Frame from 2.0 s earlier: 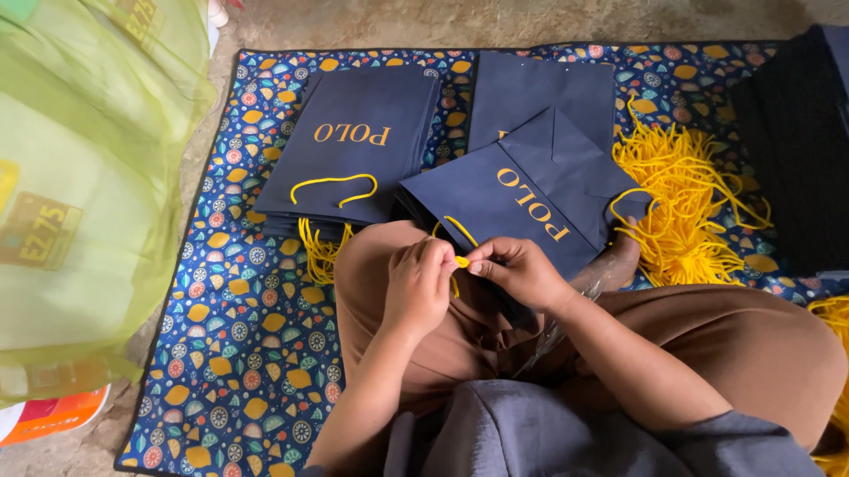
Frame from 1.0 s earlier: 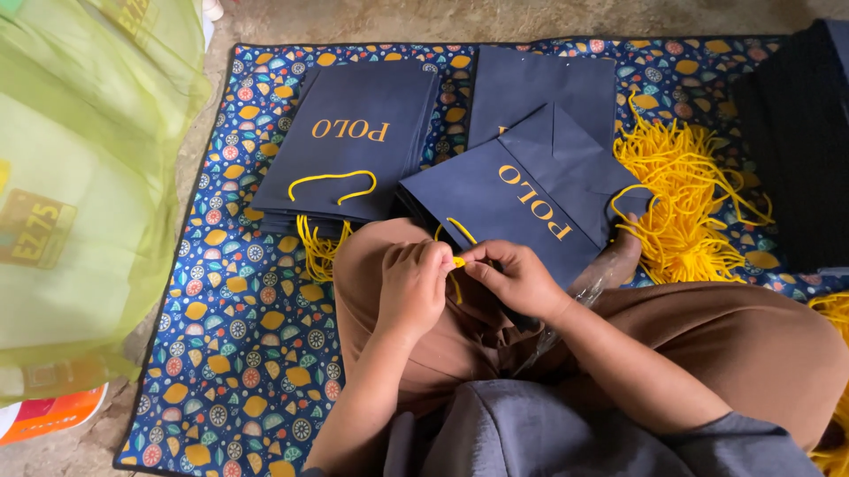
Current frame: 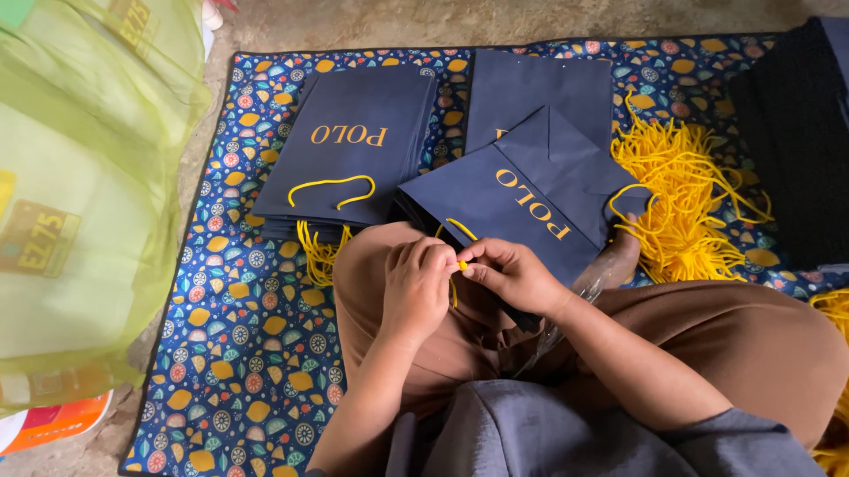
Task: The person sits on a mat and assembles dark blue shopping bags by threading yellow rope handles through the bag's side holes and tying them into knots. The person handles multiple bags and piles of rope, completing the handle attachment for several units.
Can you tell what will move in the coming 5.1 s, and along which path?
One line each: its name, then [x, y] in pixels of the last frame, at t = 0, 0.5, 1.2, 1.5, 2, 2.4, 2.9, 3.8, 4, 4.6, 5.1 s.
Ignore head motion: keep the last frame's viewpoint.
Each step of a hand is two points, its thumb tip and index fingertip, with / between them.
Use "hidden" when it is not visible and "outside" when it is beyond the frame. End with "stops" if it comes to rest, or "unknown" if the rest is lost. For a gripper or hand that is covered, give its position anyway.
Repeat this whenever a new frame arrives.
left hand: [456, 261]/[447, 267] [460, 264]/[448, 267] [468, 269]/[464, 257] [464, 276]/[460, 272] [474, 277]/[470, 269] [461, 264]/[458, 252] [462, 263]/[457, 265] [471, 277]/[460, 259] [470, 276]/[465, 271] [468, 273]/[470, 263] [466, 270]/[462, 266]

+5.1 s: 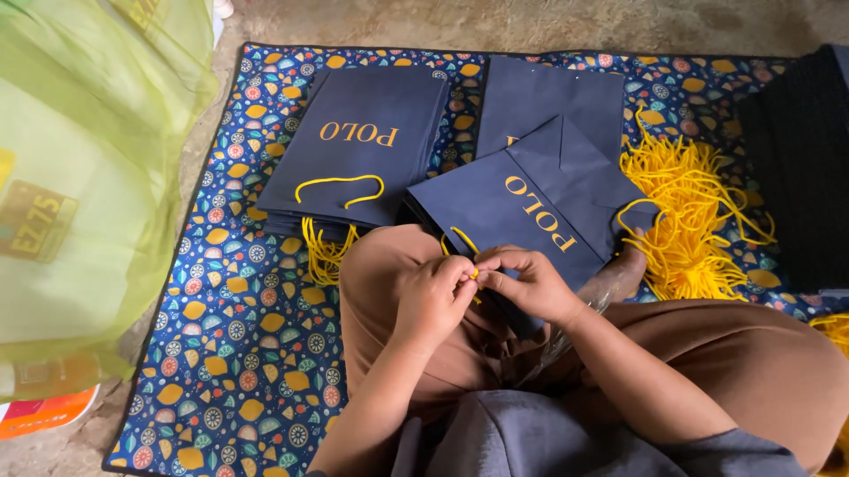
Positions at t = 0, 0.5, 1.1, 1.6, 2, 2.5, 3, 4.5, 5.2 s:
yellow rope handle: [474, 272] [474, 268] [474, 255] [477, 250] [477, 256] [478, 275] [475, 273] [467, 276] [481, 262]
left hand: [473, 278]/[471, 274] [471, 274]/[467, 271] [475, 281]/[468, 282] [474, 281]/[470, 284] [478, 283]/[468, 285] [476, 272]/[466, 285] [477, 277]/[464, 284] [473, 284]/[469, 280] [458, 256]/[461, 251]
right hand: [476, 280]/[473, 276] [478, 274]/[473, 268] [478, 280]/[473, 281] [478, 277]/[471, 282] [476, 282]/[472, 284] [479, 270]/[468, 275] [473, 278]/[469, 282] [477, 281]/[474, 281] [487, 260]/[482, 256]

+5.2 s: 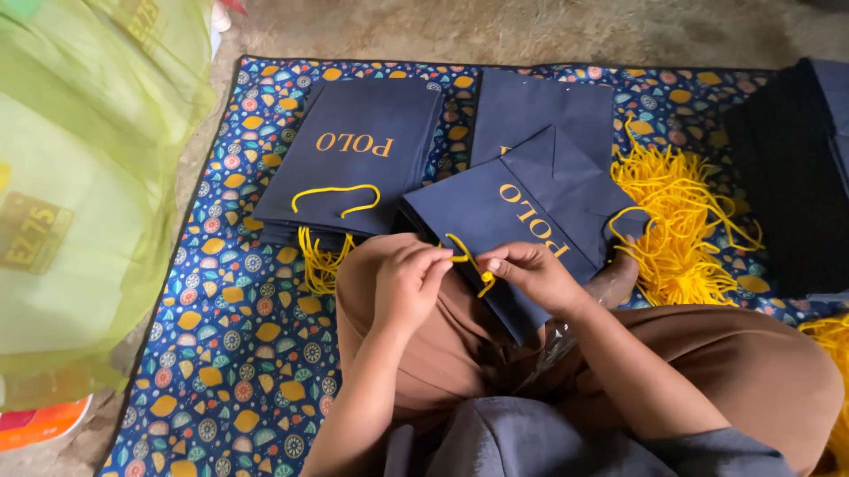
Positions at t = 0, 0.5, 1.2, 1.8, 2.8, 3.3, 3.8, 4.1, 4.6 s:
yellow rope handle: [478, 269] [483, 275] [444, 238] [431, 227] [437, 216] [435, 225] [438, 217] [429, 224] [425, 227]
left hand: [456, 262]/[458, 257] [450, 253]/[458, 251] [433, 230]/[433, 233] [419, 230]/[424, 225] [436, 219]/[433, 216] [428, 228]/[424, 215] [432, 218]/[433, 217] [417, 215]/[419, 219] [440, 228]/[434, 215]
right hand: [484, 267]/[478, 262] [460, 251]/[463, 234] [448, 236]/[445, 233] [437, 217]/[434, 215] [437, 224]/[435, 215] [437, 227]/[434, 226] [438, 219]/[434, 222] [430, 233]/[432, 227] [435, 233]/[432, 227]

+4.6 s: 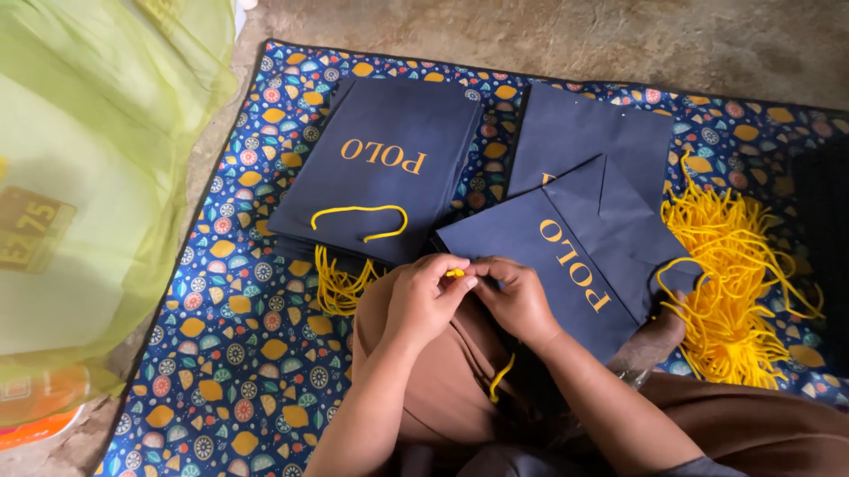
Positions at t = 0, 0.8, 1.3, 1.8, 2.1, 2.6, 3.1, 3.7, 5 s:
left hand: [474, 277]/[468, 262] [460, 276]/[467, 263] [463, 276]/[467, 265] [453, 278]/[457, 267] [454, 277]/[456, 264] [461, 288]/[458, 285] [459, 285]/[460, 275] [464, 282]/[460, 278] [466, 287]/[463, 269]

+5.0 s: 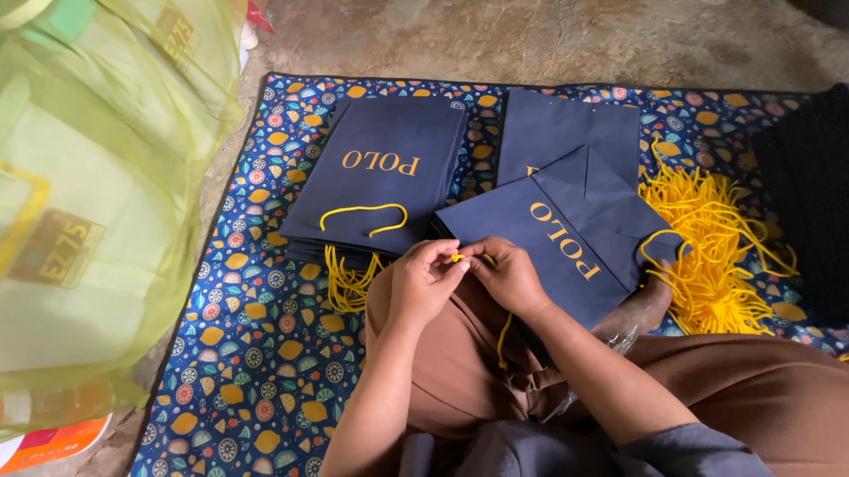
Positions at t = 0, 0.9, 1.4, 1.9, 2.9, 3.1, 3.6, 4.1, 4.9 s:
yellow rope handle: [459, 257] [463, 255] [457, 265] [460, 256] [466, 259] [466, 258] [465, 259] [459, 263] [512, 288]
left hand: [465, 262]/[460, 245] [465, 266]/[458, 248] [463, 267]/[462, 257] [463, 266]/[460, 252] [464, 264]/[458, 260] [465, 263]/[457, 261] [464, 261]/[457, 261] [463, 266]/[465, 257] [473, 274]/[473, 266]
right hand: [463, 260]/[462, 252] [468, 257]/[474, 254] [470, 267]/[471, 260] [469, 259]/[471, 256] [468, 263]/[473, 257] [468, 263]/[472, 259] [466, 267]/[466, 261] [472, 269]/[468, 262] [501, 262]/[501, 267]

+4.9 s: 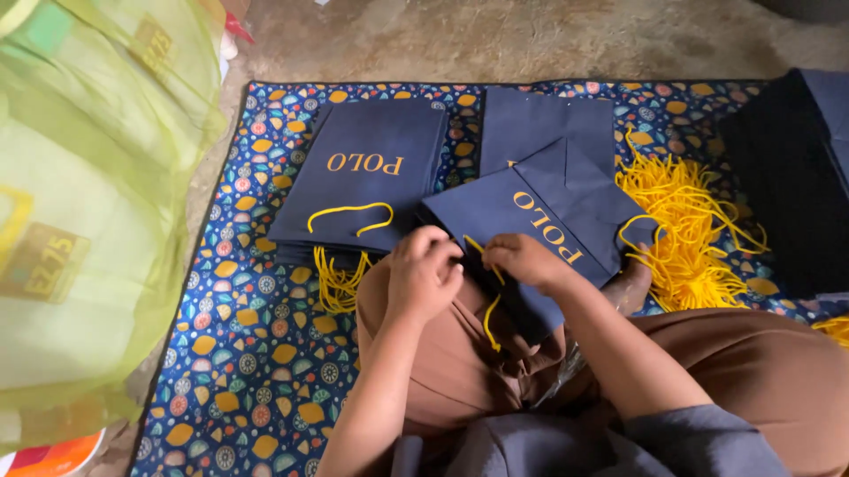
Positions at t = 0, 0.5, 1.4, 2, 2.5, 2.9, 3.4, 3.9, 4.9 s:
dark blue POLO paper bag: [535, 228] [537, 240] [547, 239] [567, 201] [554, 178] [547, 184] [543, 183] [556, 171] [556, 171]
yellow rope handle: [497, 281] [502, 255] [638, 214] [565, 196] [530, 261] [519, 254] [505, 246] [491, 238] [491, 238]
yellow rope handle: hidden hidden hidden hidden hidden [648, 272] [626, 179] [595, 229] [610, 237]
clear plastic wrapper: [570, 364] [570, 364] [570, 364] [570, 364] [570, 364] [570, 364] [570, 364] [570, 364] [578, 260]
left hand: [458, 268]/[457, 259] [503, 264]/[489, 278] [514, 261]/[482, 230] [515, 236]/[511, 200] [513, 226]/[532, 232] [496, 233]/[506, 217] [491, 206]/[469, 217] [472, 223]/[465, 223] [571, 255]/[578, 257]
right hand: [484, 256]/[485, 261] [494, 241]/[493, 247] [674, 197]/[660, 221] [547, 237]/[553, 209] [611, 280]/[606, 271] [643, 263]/[647, 252] [667, 164]/[661, 155] [611, 231]/[604, 217] [615, 214]/[612, 211]

